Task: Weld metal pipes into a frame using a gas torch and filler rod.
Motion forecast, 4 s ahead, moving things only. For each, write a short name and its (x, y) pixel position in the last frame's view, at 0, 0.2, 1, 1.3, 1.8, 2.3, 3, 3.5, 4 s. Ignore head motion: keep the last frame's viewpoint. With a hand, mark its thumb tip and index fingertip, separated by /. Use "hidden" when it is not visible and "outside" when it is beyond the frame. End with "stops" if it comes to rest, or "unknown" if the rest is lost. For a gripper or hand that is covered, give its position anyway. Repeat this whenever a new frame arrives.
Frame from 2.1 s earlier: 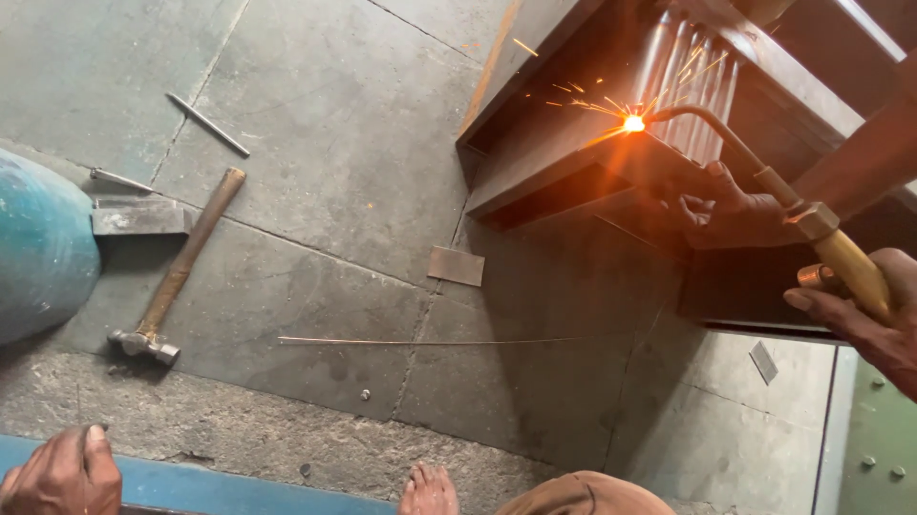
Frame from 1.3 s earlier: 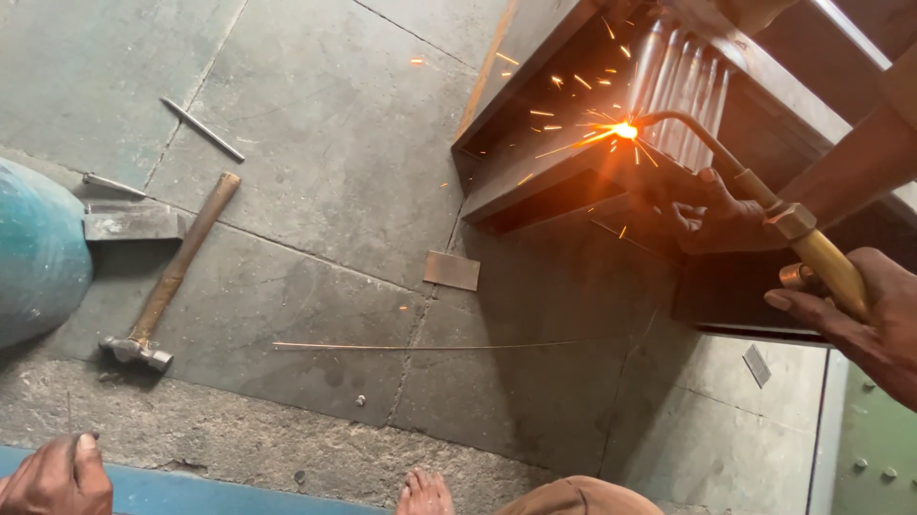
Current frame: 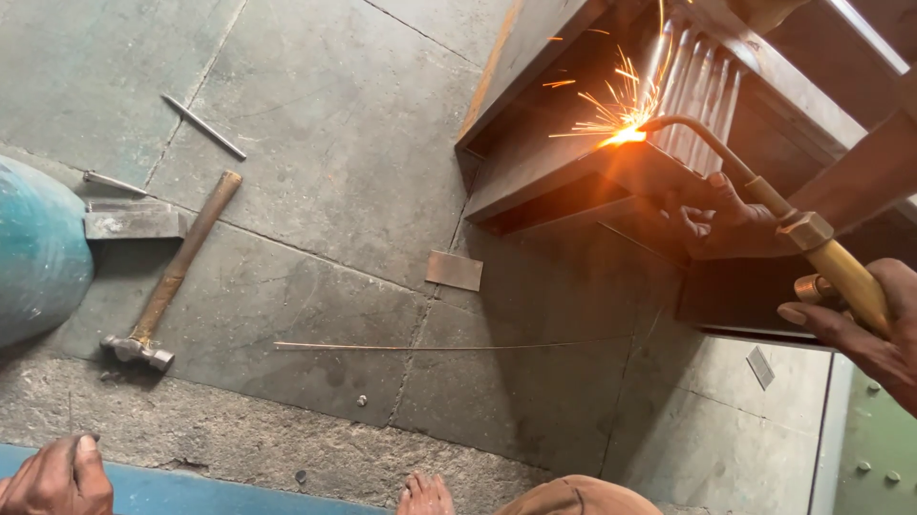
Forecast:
gas welding torch with brass handle: (808, 232) (806, 230) (762, 249) (619, 377) (601, 368) (612, 355) (713, 350) (799, 332) (792, 327)
thin copper-coloured filler rod: (72, 441) (72, 438) (89, 412) hidden hidden hidden outside outside (850, 167)
left hand: (84, 446)/(81, 449) (84, 445)/(82, 451) (109, 429)/(107, 420) (58, 412)/(58, 393) (36, 374)/(31, 337) (172, 342)/(190, 311) outside (854, 227)/(834, 215) (828, 228)/(851, 212)
right hand: (798, 312)/(829, 288) (796, 311)/(825, 291) (768, 320)/(782, 287) (669, 414)/(668, 381) (620, 409)/(614, 395) (623, 399)/(630, 388) (718, 426)/(717, 397) (777, 408)/(768, 379) (775, 393)/(759, 366)

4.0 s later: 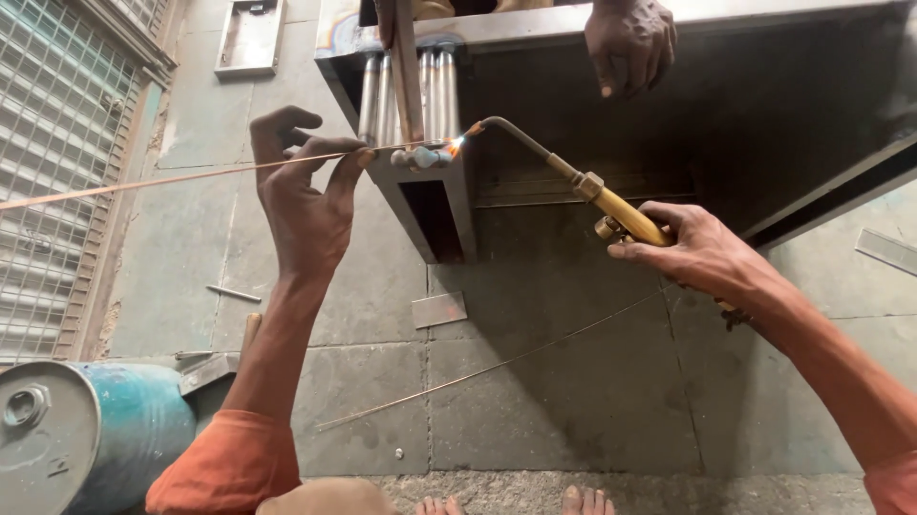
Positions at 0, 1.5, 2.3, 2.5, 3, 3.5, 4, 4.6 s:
thin copper-coloured filler rod: (222, 172) (219, 173) (222, 159) (221, 152) (220, 147) (223, 149) stops
left hand: (374, 155)/(362, 142) (366, 149)/(355, 143) (362, 142)/(354, 141) stops

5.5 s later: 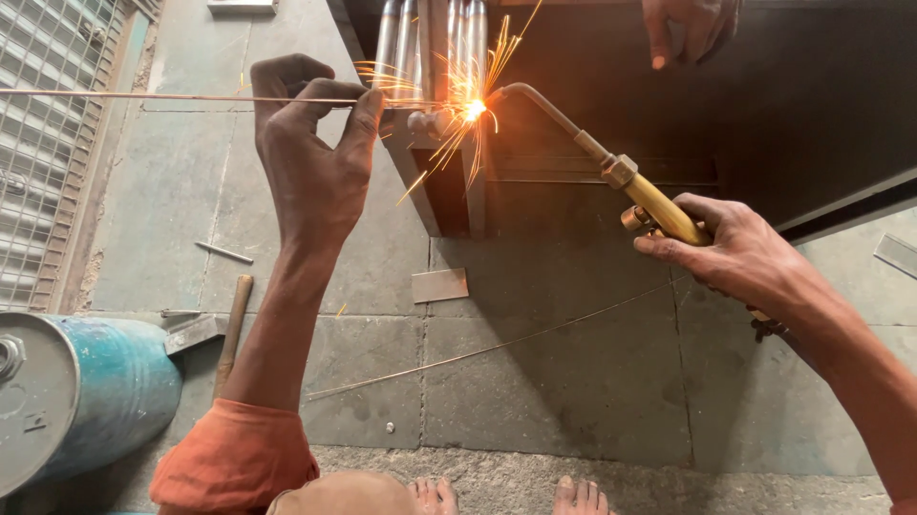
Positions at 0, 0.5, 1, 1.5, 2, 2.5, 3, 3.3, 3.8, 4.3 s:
thin copper-coloured filler rod: (234, 99) (229, 99) (225, 107) (219, 110) (220, 110) (213, 109) (213, 113) stops

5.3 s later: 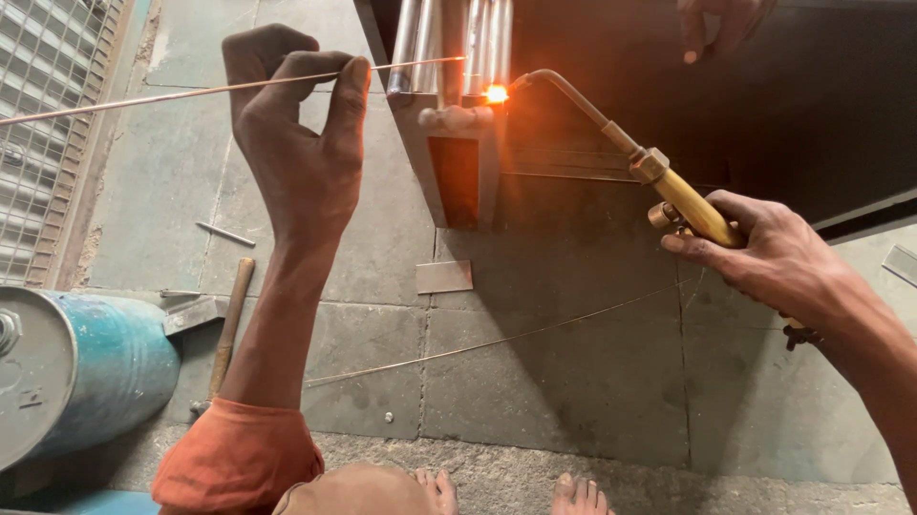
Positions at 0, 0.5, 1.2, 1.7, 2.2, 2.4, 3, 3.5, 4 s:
thin copper-coloured filler rod: (234, 87) (238, 89) (251, 99) (256, 99) (236, 106) (236, 105) (240, 99) (241, 96) (253, 94)
left hand: (372, 66)/(360, 70) (358, 69)/(348, 79) (348, 79)/(339, 82) (340, 89)/(340, 95) (305, 87)/(331, 88) (299, 86)/(324, 81) (296, 82)/(324, 82) (300, 79)/(327, 83) (291, 77)/(318, 78)

